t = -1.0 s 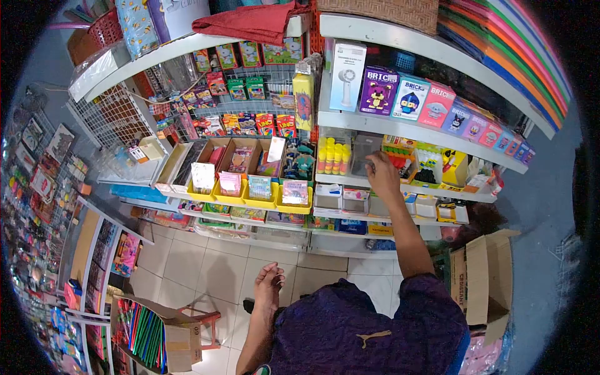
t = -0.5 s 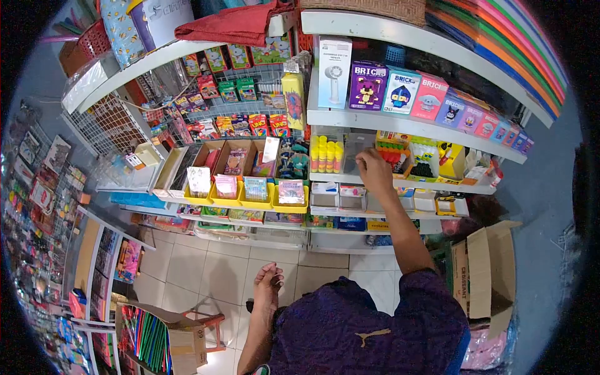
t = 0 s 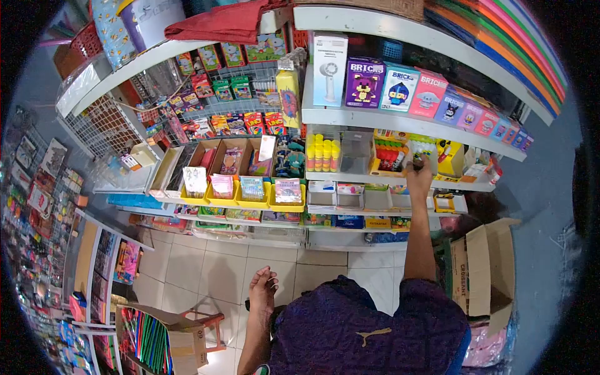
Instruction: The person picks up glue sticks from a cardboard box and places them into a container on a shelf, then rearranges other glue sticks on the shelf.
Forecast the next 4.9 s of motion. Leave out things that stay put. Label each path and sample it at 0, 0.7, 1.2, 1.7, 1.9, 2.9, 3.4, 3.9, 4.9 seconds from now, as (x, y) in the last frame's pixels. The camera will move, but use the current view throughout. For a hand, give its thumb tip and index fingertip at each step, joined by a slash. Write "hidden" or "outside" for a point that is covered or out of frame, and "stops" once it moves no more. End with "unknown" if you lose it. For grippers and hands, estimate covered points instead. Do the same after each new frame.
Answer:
left hand: (266, 271)/(268, 269) (273, 267)/(274, 264) (275, 267)/(276, 265) (281, 267)/(282, 264) (283, 266)/(284, 264) (295, 267)/(295, 264) (307, 275)/(307, 272) (332, 316)/(331, 313) (385, 309)/(380, 310)
right hand: (409, 163)/(419, 156) (405, 162)/(411, 156) (413, 176)/(414, 168) (407, 177)/(408, 170) (407, 176)/(406, 171) (436, 179)/(437, 172) (442, 199)/(445, 191) (429, 272)/(428, 269) (506, 283)/(507, 279)

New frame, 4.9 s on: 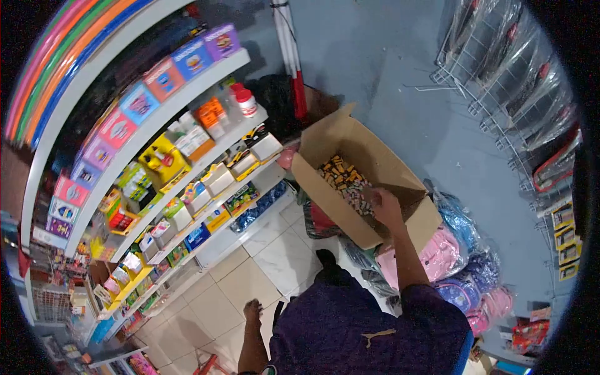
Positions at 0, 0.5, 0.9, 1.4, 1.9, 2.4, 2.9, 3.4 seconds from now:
left hand: (256, 299)/(256, 300) (333, 220)/(326, 201) (355, 216)/(351, 203) stops
right hand: (375, 199)/(375, 191) (364, 198)/(365, 191) (348, 213)/(345, 210) (355, 205)/(354, 201) (364, 197)/(365, 194) (333, 209)/(332, 205) (335, 209)/(334, 206) (337, 202)/(334, 200)

